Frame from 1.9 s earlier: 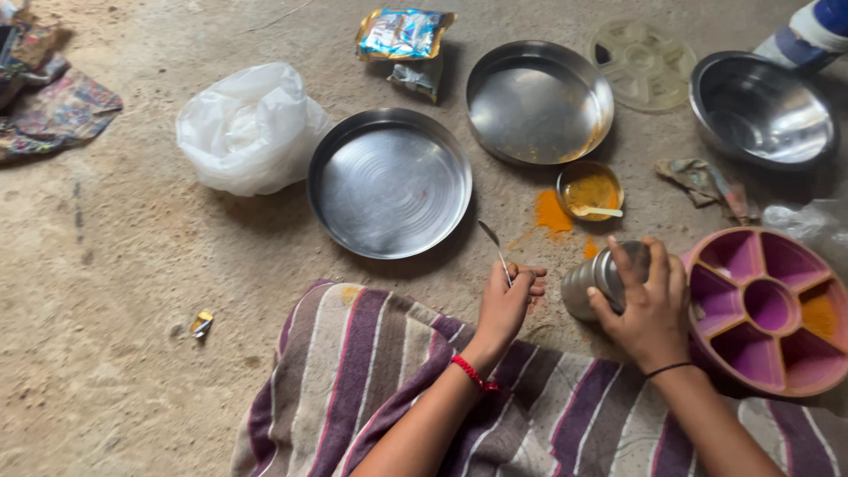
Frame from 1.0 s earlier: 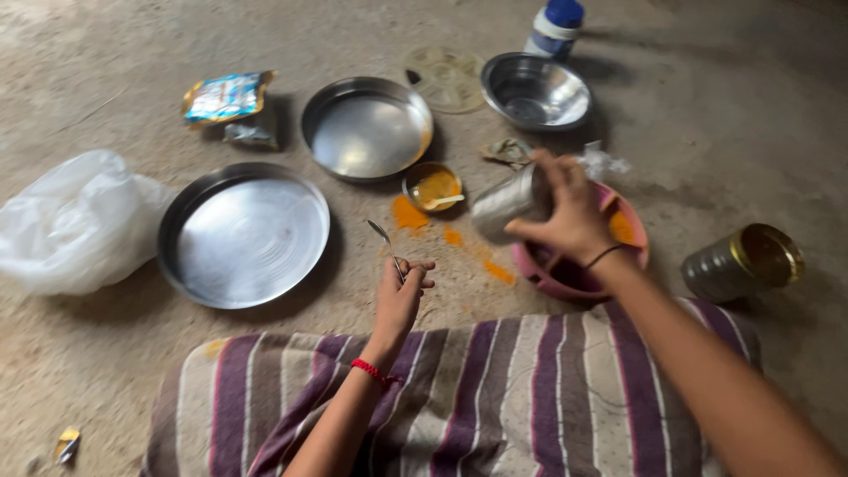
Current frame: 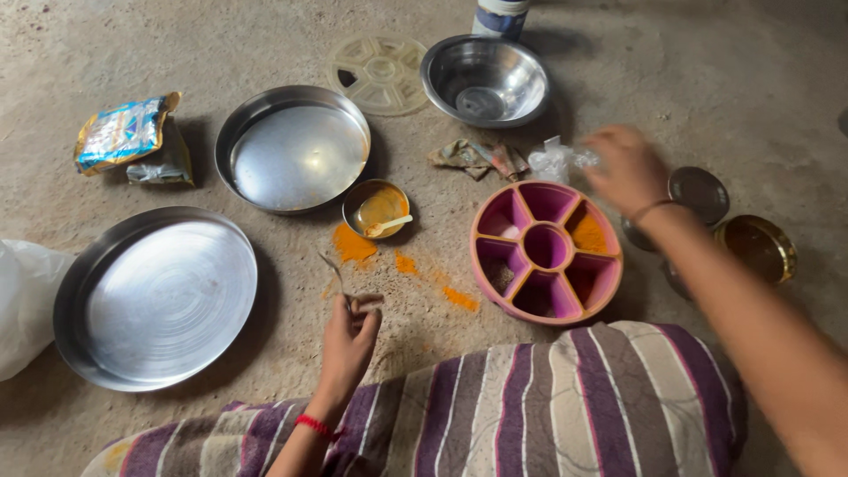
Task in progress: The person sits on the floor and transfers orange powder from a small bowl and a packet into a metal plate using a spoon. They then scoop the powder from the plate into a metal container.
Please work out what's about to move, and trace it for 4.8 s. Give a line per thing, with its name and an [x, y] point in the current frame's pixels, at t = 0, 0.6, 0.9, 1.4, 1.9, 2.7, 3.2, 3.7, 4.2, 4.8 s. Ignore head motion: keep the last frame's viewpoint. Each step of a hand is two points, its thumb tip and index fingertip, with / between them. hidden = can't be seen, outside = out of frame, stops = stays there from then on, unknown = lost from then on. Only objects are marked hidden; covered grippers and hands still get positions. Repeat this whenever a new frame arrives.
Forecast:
open steel canister with orange powder: [742, 254] [742, 254] [742, 254] [742, 254] [742, 254] [742, 254] [742, 254] [732, 255] [750, 206] [414, 254]
steel spoon: [339, 282] [300, 193] [295, 187] [336, 173] [447, 171] [422, 203] [380, 207] [282, 251] [234, 294] [231, 307]
small plastic spoon: [390, 225] [373, 227] [407, 198] hidden hidden [423, 200] stops
small shallow steel bowl: [376, 209] [376, 209] [356, 217] [416, 190] [532, 204] [499, 221] [461, 218] [374, 249] [323, 296] [311, 310]
left hand: [375, 308]/[366, 306] [334, 227]/[312, 219] [323, 218]/[307, 211] [385, 211]/[362, 204] [490, 221]/[457, 219] [465, 231]/[446, 228] [427, 234]/[406, 232] [335, 265]/[315, 267] [286, 312]/[269, 312] [278, 324]/[260, 330]
right hand: [585, 175]/[583, 144] [392, 228]/[396, 221] [422, 209]/[425, 209] [474, 158]/[426, 173] [582, 187]/[535, 156] [551, 198]/[493, 197] [735, 203]/[785, 184] [775, 262]/[763, 275] [820, 209]/[821, 198] [447, 251]/[445, 238]

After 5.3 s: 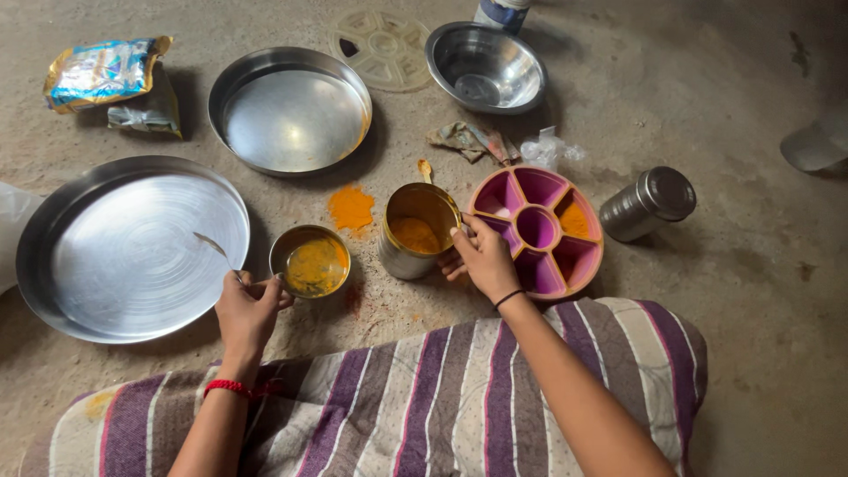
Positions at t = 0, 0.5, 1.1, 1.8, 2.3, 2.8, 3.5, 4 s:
steel spoon: [224, 257] [229, 260] [240, 253] [254, 256] [312, 270] [334, 272] [347, 272] [348, 272]
small shallow steel bowl: [310, 261] [309, 266] [309, 280] stops
shiny blue packet: [103, 73] [103, 73] [103, 73] [103, 73] [103, 73] [103, 73] [103, 73] [54, 69]
left hand: [276, 275]/[257, 284] [277, 278]/[258, 286] [273, 282]/[254, 283] [298, 278]/[270, 246] [341, 304]/[327, 260] [206, 180]/[191, 165] [161, 125]/[73, 104] [157, 136]/[106, 117]
right hand: [455, 234]/[454, 217] [454, 233]/[453, 216] [457, 232]/[452, 217] [406, 284]/[395, 268] [342, 333]/[341, 317] [338, 322]/[342, 320] [348, 322]/[353, 319] [351, 319]/[347, 308]

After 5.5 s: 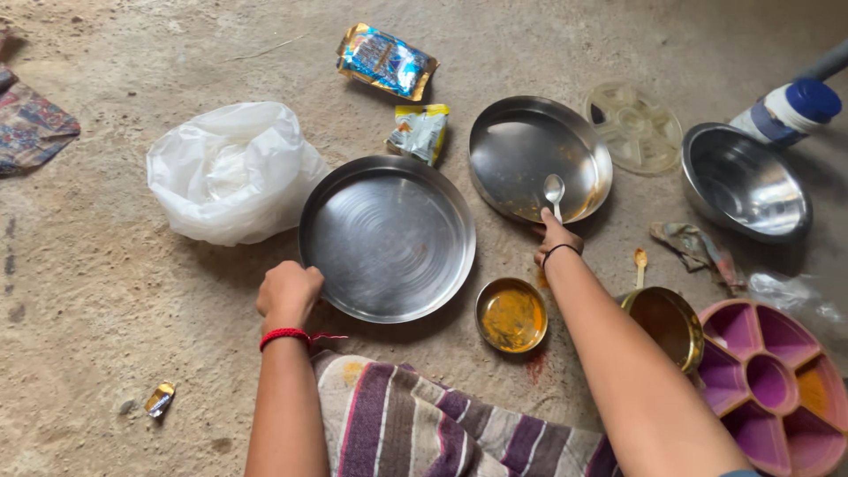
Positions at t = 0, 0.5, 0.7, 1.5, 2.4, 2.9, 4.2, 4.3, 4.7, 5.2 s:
steel spoon: [555, 201] [596, 169] [612, 151] [434, 262] [461, 272] [455, 256] [484, 297] stops
steel plate with circular marks: [388, 240] [447, 218] [494, 194] [522, 163] stops
steel plate with orange stains: [539, 160] [556, 130] [580, 109] [370, 247] [391, 238] stops
yellow spice packet: [419, 133] [419, 133] [419, 133] [419, 133] [419, 133] [405, 73] [592, 427] [609, 438] [594, 447] [591, 412]
left hand: [311, 271]/[305, 285] [381, 256]/[372, 266] [445, 237]/[437, 247] [277, 270]/[279, 288] [347, 197]/[331, 200] [416, 116]/[389, 103] [557, 395]/[527, 358] [592, 453]/[583, 382] [560, 414]/[560, 406] [544, 387]/[545, 389]
right hand: [544, 209]/[542, 227] [575, 184]/[563, 194] [590, 172]/[586, 185] [445, 293]/[449, 319] [487, 281]/[476, 295] [473, 264]/[481, 265] [632, 436]/[630, 424] [636, 438]/[632, 426] [605, 442]/[629, 403] [599, 420]/[602, 396]

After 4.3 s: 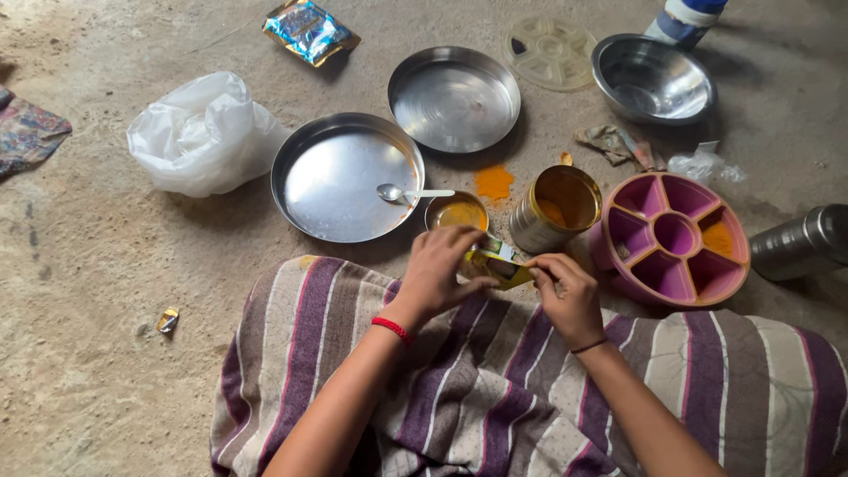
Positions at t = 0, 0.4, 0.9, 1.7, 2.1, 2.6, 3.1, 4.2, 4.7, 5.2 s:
yellow spice packet: [498, 264] [488, 273] [494, 259] [487, 278] [485, 265] [476, 264] [477, 268] [475, 280] stops
left hand: [493, 284]/[481, 234] [467, 261]/[466, 254] [452, 243]/[451, 242] [481, 272]/[481, 254] [474, 256]/[472, 255] [466, 256]/[462, 250] [464, 258]/[463, 253] [467, 269]/[472, 256] [471, 268]/[470, 259] [474, 271]/[472, 260]
right hand: [532, 272]/[528, 264] [510, 281]/[524, 248] [524, 284]/[524, 265] [502, 278]/[505, 269] [488, 260]/[490, 255] [497, 265]/[516, 208] [490, 275]/[522, 211] [482, 268]/[487, 260] [480, 271]/[483, 267] [489, 266]/[495, 261]

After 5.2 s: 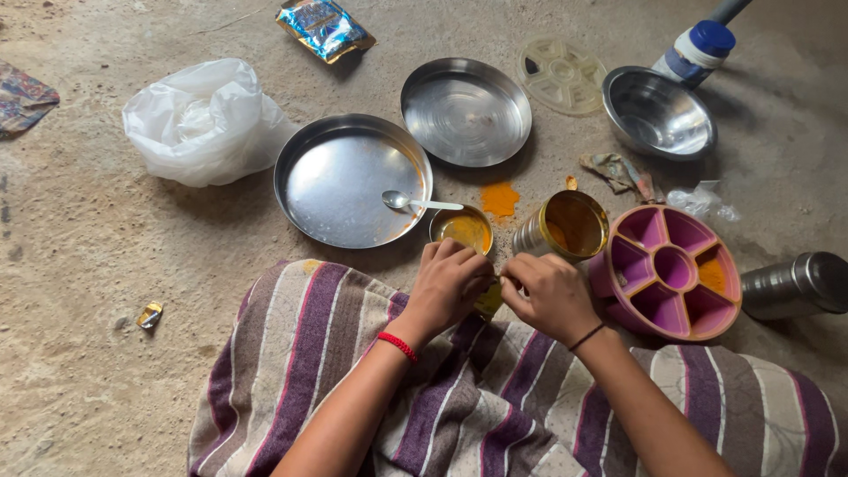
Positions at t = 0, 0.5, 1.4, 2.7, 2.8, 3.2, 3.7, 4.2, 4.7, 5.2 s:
yellow spice packet: [489, 298] [489, 302] [506, 310] [507, 311] [506, 312] [495, 310] [488, 313] [484, 267] [468, 263] [506, 277]
left hand: [487, 283]/[486, 272] [481, 296]/[490, 278] [501, 299]/[512, 288] [496, 302]/[521, 283] [495, 300]/[522, 281] [491, 289]/[497, 277] [487, 293]/[489, 275] [449, 241]/[449, 236] [422, 238]/[430, 234] [426, 229]/[411, 214]
right hand: [503, 280]/[509, 275] [501, 293]/[511, 285] [517, 277]/[504, 282] [521, 281]/[503, 288] [518, 281]/[509, 287] [511, 289]/[513, 282] [502, 291]/[508, 282] [513, 311]/[507, 280] [511, 295]/[507, 287] [533, 266]/[529, 258]

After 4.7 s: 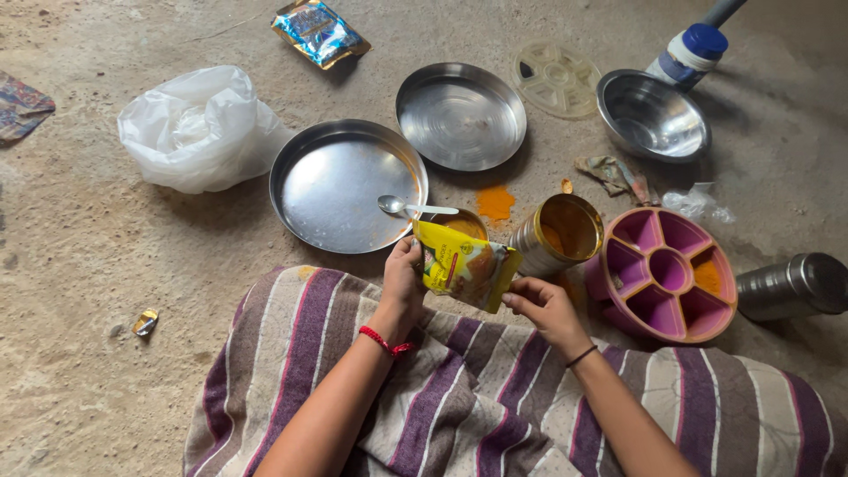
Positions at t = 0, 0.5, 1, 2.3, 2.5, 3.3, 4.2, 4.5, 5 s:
yellow spice packet: [465, 266] [502, 280] [494, 294] [489, 288] [488, 288] [486, 309] [493, 305] [503, 311] [517, 320]
left hand: [419, 242]/[426, 238] [422, 232]/[407, 218] [482, 277]/[486, 268] [481, 277]/[482, 265] [485, 283]/[484, 272] [487, 290]/[484, 273] [493, 294]/[489, 284] [495, 313]/[505, 286] [507, 323]/[517, 304]
right hand: [508, 297]/[504, 290] [528, 270]/[525, 261] [530, 277]/[547, 246] [501, 274]/[502, 267] [497, 279]/[500, 270] [492, 297]/[496, 282] [505, 293]/[513, 288] [508, 302]/[508, 296] [517, 295]/[499, 301]

